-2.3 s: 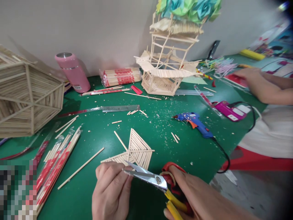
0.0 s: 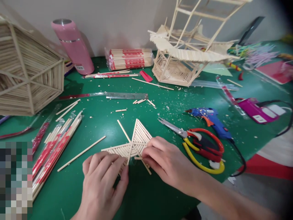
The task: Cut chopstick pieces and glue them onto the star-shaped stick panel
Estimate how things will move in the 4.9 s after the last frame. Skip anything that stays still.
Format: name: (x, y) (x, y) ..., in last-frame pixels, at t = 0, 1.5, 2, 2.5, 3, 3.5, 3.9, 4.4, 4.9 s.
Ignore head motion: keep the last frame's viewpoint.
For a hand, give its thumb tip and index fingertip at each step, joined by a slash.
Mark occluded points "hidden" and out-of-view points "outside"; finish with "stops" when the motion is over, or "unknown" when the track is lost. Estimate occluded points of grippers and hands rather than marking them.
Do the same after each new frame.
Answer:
left hand: (124, 164)/(129, 159) (125, 165)/(129, 166) (125, 165)/(129, 166) (126, 165)/(129, 165) (125, 165)/(129, 165) (127, 161)/(131, 159) (127, 160)/(131, 161) (127, 158)/(131, 161) (129, 160)/(132, 161)
right hand: (146, 156)/(144, 161) (141, 155)/(143, 162) (142, 155)/(144, 162) (140, 155)/(141, 161) (139, 156)/(140, 160) (139, 155)/(140, 160) (140, 155)/(139, 157) (141, 153)/(142, 160) (143, 154)/(141, 161)

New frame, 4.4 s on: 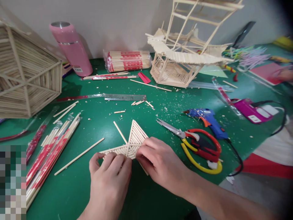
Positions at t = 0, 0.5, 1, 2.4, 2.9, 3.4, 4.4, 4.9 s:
star-shaped stick panel: (128, 144) (128, 145) (130, 146) (128, 144) (128, 144) (127, 144) (129, 145) (127, 152)
short chopstick piece: hidden hidden hidden (131, 159) (131, 158) (131, 158) (130, 161) (133, 175)
left hand: (126, 160)/(130, 162) (128, 162)/(131, 162) (132, 164)/(135, 158) (123, 167)/(129, 162) (125, 166)/(129, 162) (125, 167)/(129, 162) (109, 179)/(98, 162) (124, 163)/(130, 164)
right hand: (140, 155)/(140, 161) (141, 156)/(140, 163) (146, 157)/(142, 158) (137, 155)/(137, 159) (138, 155)/(137, 160) (139, 155)/(138, 160) (149, 143)/(147, 127) (155, 153)/(155, 127)

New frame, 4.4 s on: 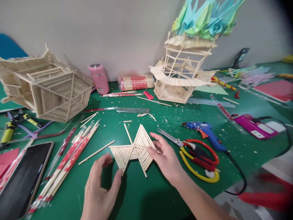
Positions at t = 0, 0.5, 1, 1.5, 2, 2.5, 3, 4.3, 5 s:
star-shaped stick panel: (133, 145) (132, 148) (130, 149) (129, 149) (129, 150) (128, 148) (130, 151) (129, 147) (132, 150)
short chopstick piece: (134, 158) (135, 164) hidden hidden hidden hidden (134, 166) (132, 162) hidden
left hand: (118, 169)/(111, 156) (129, 155)/(134, 159) (130, 156)/(130, 156) (130, 158)/(130, 162) (130, 160)/(130, 163) (131, 160)/(131, 160) (131, 163)/(130, 159) (129, 161)/(131, 164) (129, 164)/(132, 174)
right hand: (149, 146)/(149, 134) (151, 150)/(152, 131) (134, 162)/(132, 163) (133, 161)/(131, 166) (133, 162)/(131, 167) (140, 162)/(134, 156) (145, 156)/(147, 137) (145, 160)/(146, 144) (137, 166)/(134, 166)

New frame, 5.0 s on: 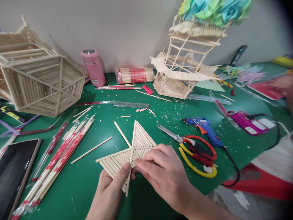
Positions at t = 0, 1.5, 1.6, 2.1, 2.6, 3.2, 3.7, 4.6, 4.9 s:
short chopstick piece: hidden (137, 166) (137, 166) hidden hidden (139, 165) hidden hidden (133, 154)
left hand: (129, 163)/(133, 173) (117, 183)/(119, 179) (124, 178)/(126, 171) (133, 171)/(137, 156) (131, 170)/(137, 156) (133, 168)/(136, 156) (135, 164)/(140, 160) (133, 156)/(137, 152) (106, 147)/(105, 146)
right hand: (138, 165)/(135, 165) (152, 150)/(148, 138) (153, 150)/(150, 137) (140, 165)/(136, 167) (140, 164)/(137, 169) (149, 161)/(143, 160) (156, 138)/(151, 137) (186, 126)/(182, 121) (191, 135)/(189, 128)

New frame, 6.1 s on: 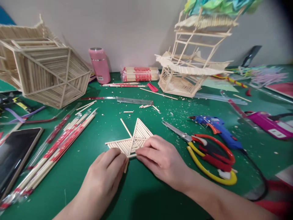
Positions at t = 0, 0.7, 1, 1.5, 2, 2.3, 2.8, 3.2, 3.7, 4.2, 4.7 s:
right hand: (139, 156)/(135, 155) (146, 155)/(141, 148) (145, 155)/(141, 147) (146, 153)/(141, 148) (151, 143)/(145, 133) unknown

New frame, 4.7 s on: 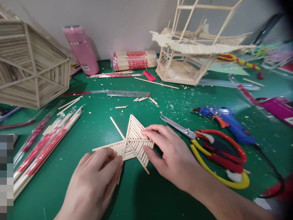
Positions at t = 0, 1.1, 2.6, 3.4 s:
red and yellow scissors: (204, 146) (202, 145) (164, 177) (168, 191)
long wooden chopstick: (123, 158) (113, 170) (113, 159) (123, 170)
left hand: (118, 164)/(123, 163) (102, 180)/(112, 172) (112, 162)/(116, 160) (119, 174)/(125, 176)
right hand: (149, 145)/(142, 135) (221, 157)/(206, 137) (172, 207)/(166, 154) (182, 217)/(163, 181)

